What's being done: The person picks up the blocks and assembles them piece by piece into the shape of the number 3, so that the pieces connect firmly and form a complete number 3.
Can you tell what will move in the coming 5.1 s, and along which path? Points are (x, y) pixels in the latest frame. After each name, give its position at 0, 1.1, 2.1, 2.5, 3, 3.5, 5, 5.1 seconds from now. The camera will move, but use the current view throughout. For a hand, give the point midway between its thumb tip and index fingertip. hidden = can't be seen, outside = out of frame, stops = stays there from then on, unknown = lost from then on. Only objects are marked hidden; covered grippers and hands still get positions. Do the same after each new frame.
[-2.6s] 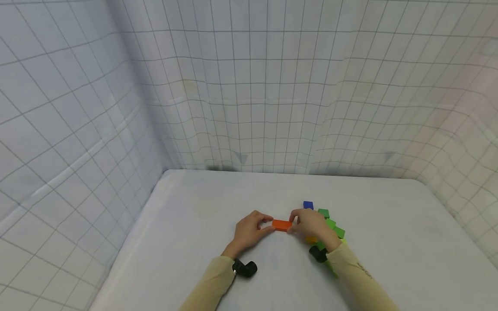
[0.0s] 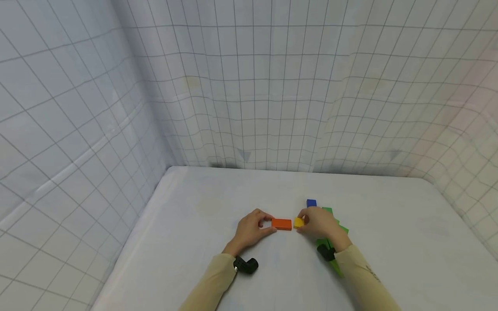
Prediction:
blue square block: (311, 203) (311, 203) (311, 203) (311, 203) (311, 203) (311, 204) (298, 214) (298, 214)
right hand: (290, 226) (281, 226) (279, 226) (283, 224) (304, 203) (305, 204) (291, 216) (290, 216)

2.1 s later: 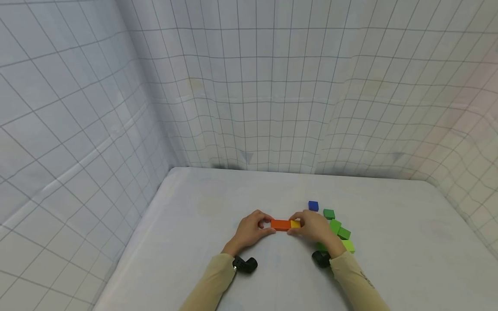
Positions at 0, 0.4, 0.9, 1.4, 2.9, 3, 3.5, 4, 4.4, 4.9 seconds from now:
blue square block: (314, 206) (314, 206) (314, 206) (313, 206) (300, 216) stops
right hand: (281, 227) (285, 226) (306, 205) (307, 206) (292, 218) (292, 218) (292, 218) (291, 222) (288, 223) (293, 219)

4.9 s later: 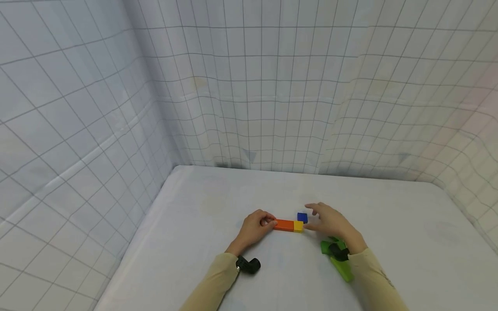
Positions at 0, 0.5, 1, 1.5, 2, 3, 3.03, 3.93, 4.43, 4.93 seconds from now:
dark green square block: (333, 214) (333, 214) (333, 214) (333, 214) (333, 214) (322, 220) (320, 221) (307, 238) (303, 236) (302, 236)
right hand: (296, 219) (307, 248) (310, 249) (313, 246) (315, 242) (315, 221) (314, 221) (300, 238) stops

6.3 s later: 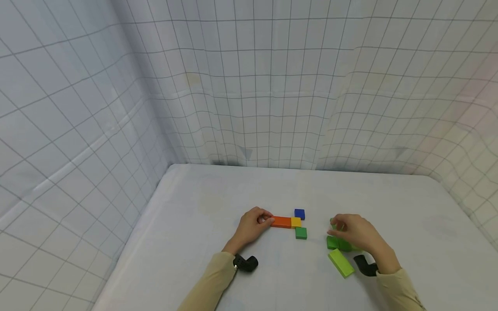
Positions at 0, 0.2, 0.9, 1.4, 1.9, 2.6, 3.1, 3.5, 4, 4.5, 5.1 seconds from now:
green square block: (332, 243) (332, 243) (331, 238) (332, 232) (322, 234) (316, 247) (312, 247) (308, 249) (305, 247) stops
right hand: (321, 231) (322, 237) (320, 239) (323, 235) (313, 238) (309, 250) (305, 252) (302, 253) (299, 251) stops

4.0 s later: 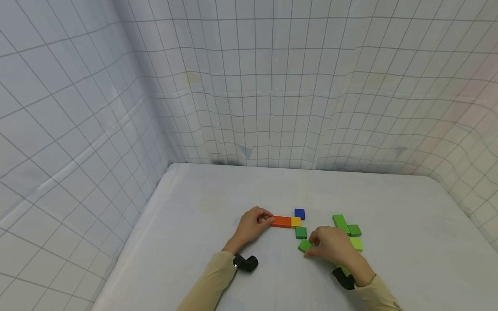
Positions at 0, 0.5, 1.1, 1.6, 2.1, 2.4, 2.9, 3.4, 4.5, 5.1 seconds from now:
lime green rectangular block: (344, 269) (344, 269) (344, 269) (344, 269) (338, 262) (331, 264) (321, 270) (313, 273) (287, 262) (283, 253)
right hand: (299, 250) (298, 249) (301, 247) (324, 257) (330, 266) (324, 269) (314, 274) (309, 279) (287, 265) (283, 255)

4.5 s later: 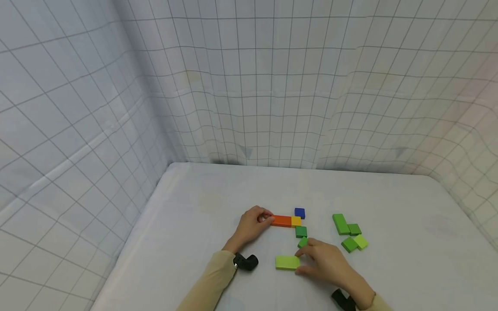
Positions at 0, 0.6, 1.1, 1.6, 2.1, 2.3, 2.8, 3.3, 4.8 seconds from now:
lime green rectangular block: (288, 263) (284, 253) (285, 250) stops
green square block: (349, 244) (349, 244) (349, 244) (349, 244) (349, 244) (349, 244) (349, 244) (349, 244) (337, 252)
right hand: (288, 265) (284, 255) (285, 253) (286, 252) (287, 250) (287, 250) (287, 251) (294, 244) (330, 255)

